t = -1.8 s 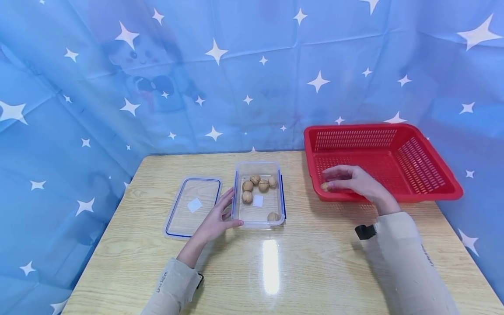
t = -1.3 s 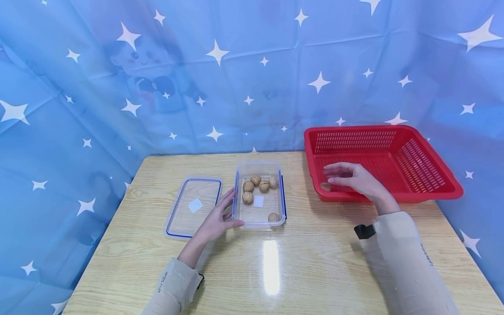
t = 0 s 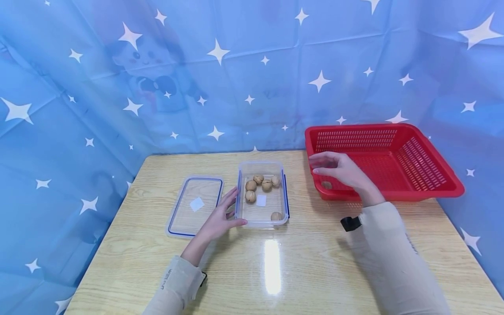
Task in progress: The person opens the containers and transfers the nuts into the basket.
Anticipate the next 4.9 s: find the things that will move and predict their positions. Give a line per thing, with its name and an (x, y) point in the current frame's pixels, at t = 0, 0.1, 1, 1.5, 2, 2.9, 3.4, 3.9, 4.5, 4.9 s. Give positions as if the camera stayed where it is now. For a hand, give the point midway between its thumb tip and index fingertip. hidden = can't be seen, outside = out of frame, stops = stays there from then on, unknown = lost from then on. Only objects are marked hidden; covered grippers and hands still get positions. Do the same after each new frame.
right hand: (319, 166) (318, 165) (307, 163) (292, 168) (276, 180) (259, 195) (254, 202) stops

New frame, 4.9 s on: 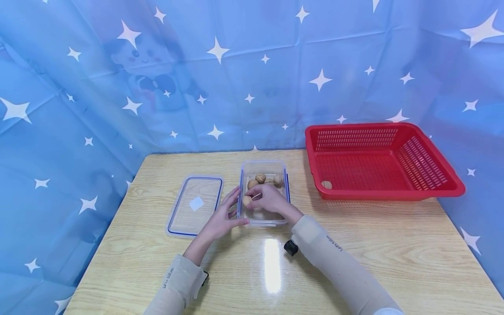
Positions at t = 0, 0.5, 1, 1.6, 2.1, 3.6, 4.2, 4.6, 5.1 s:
walnut: (247, 201) (251, 192) (257, 183) (270, 167) (285, 149) (335, 123) (324, 141) (317, 153) (315, 155)
right hand: (252, 200) (256, 192) (263, 182) (275, 165) (291, 148) (343, 120) (332, 138) (324, 152) (322, 155)

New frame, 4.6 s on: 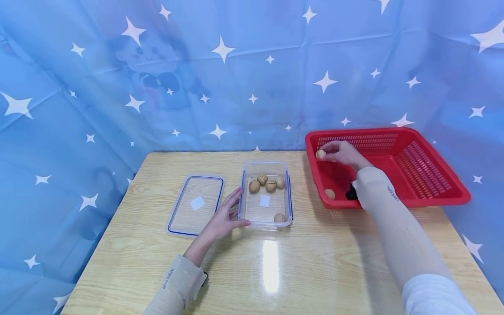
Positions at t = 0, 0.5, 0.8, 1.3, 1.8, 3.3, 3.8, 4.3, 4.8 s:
right hand: (327, 154) (325, 157) (325, 158) (325, 161) (328, 159) (313, 132) (302, 133) (291, 138) (281, 150)

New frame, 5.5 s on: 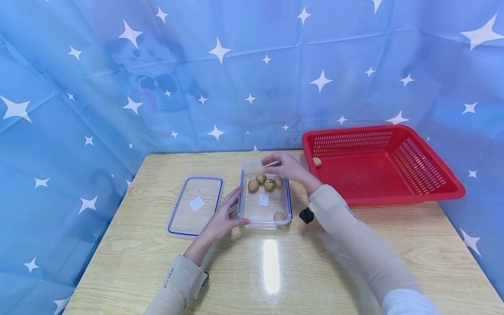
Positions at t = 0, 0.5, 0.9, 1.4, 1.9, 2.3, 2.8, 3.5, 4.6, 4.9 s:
walnut: (253, 186) (253, 186) (251, 186) (250, 188) (252, 207) (252, 210) (252, 211) (251, 204) (254, 193) (254, 187)
right hand: (269, 166) (263, 177) (258, 184) (256, 190) (256, 196) (255, 205) (255, 207) (254, 201) (257, 188) (258, 184)

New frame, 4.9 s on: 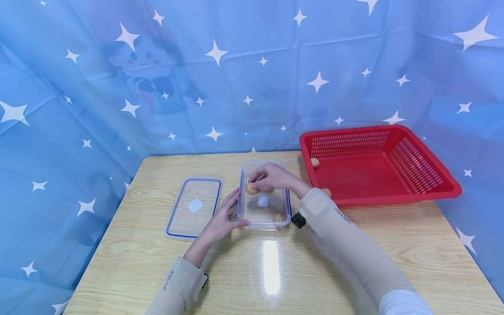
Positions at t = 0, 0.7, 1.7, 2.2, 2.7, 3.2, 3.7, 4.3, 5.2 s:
walnut: (252, 188) (255, 177) (263, 165) (267, 161) (276, 155) (287, 149) (302, 140) (314, 140) (321, 156)
right hand: (256, 185) (259, 173) (267, 161) (273, 157) (281, 152) (293, 145) (308, 135) (322, 134) (328, 152)

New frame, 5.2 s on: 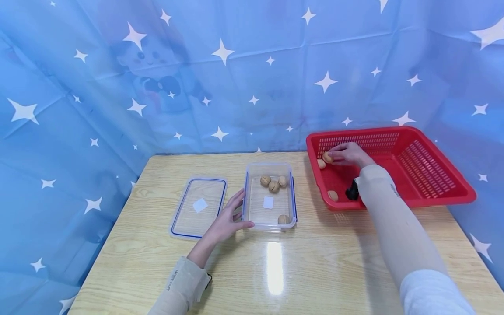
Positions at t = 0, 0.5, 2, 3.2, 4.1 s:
right hand: (335, 153) (336, 153) (339, 140) (323, 132) (303, 142)

